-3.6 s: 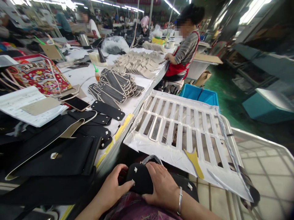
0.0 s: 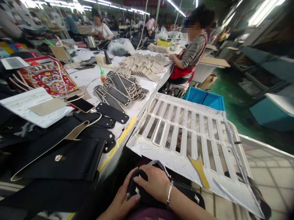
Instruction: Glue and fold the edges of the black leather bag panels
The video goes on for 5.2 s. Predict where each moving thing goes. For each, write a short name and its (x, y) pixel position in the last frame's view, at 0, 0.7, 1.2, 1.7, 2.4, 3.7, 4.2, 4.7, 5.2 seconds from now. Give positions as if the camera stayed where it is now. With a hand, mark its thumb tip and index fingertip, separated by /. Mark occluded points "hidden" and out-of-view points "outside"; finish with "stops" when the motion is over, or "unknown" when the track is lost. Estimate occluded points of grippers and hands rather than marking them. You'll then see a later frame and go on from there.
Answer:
black leather bag with metal studs: (158, 194) (156, 196) (155, 196) (157, 191) (151, 188) (148, 188) (149, 192) (151, 188) (152, 188)
left hand: (138, 195)/(135, 170) (137, 202)/(133, 175) (134, 193)/(132, 175) (133, 184)/(134, 170) (136, 174)/(139, 170) (135, 189)/(135, 168) (136, 179)/(139, 169) (137, 178)/(139, 169) (136, 175)/(140, 169)
right hand: (136, 178)/(140, 173) (135, 176)/(139, 176) (136, 175)/(137, 172) (136, 177)/(136, 168) (143, 173)/(138, 170) (138, 171)/(139, 174) (138, 173)/(139, 176) (143, 173)/(144, 173) (143, 173)/(142, 167)

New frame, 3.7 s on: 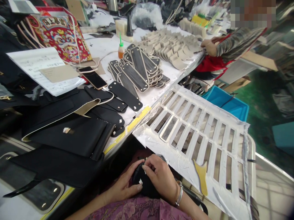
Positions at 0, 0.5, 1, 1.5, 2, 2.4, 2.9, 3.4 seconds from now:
black leather bag with metal studs: (154, 186) (155, 191) (157, 187) (157, 186) (160, 196) (160, 197) (164, 199) (166, 199)
left hand: (140, 183)/(142, 160) (143, 174)/(146, 163) (143, 172)/(146, 162) (143, 169)/(146, 163) (141, 178)/(142, 164) (141, 180)/(143, 165) (138, 190)/(140, 167) (133, 191)/(138, 168)
right hand: (146, 166)/(147, 169) (145, 168)/(147, 172) (150, 168)/(152, 169) (150, 168)/(150, 162) (148, 173)/(144, 168) (151, 179)/(143, 170) (150, 177)/(143, 167) (137, 196)/(145, 165)

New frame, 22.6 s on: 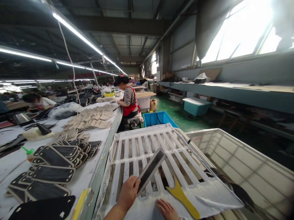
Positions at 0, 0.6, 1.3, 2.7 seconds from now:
gray base insert with cream edging: (150, 171) (162, 207) outside outside
left hand: (141, 181)/(140, 188) outside outside outside
right hand: (162, 219)/(156, 203) outside/(158, 192) outside outside

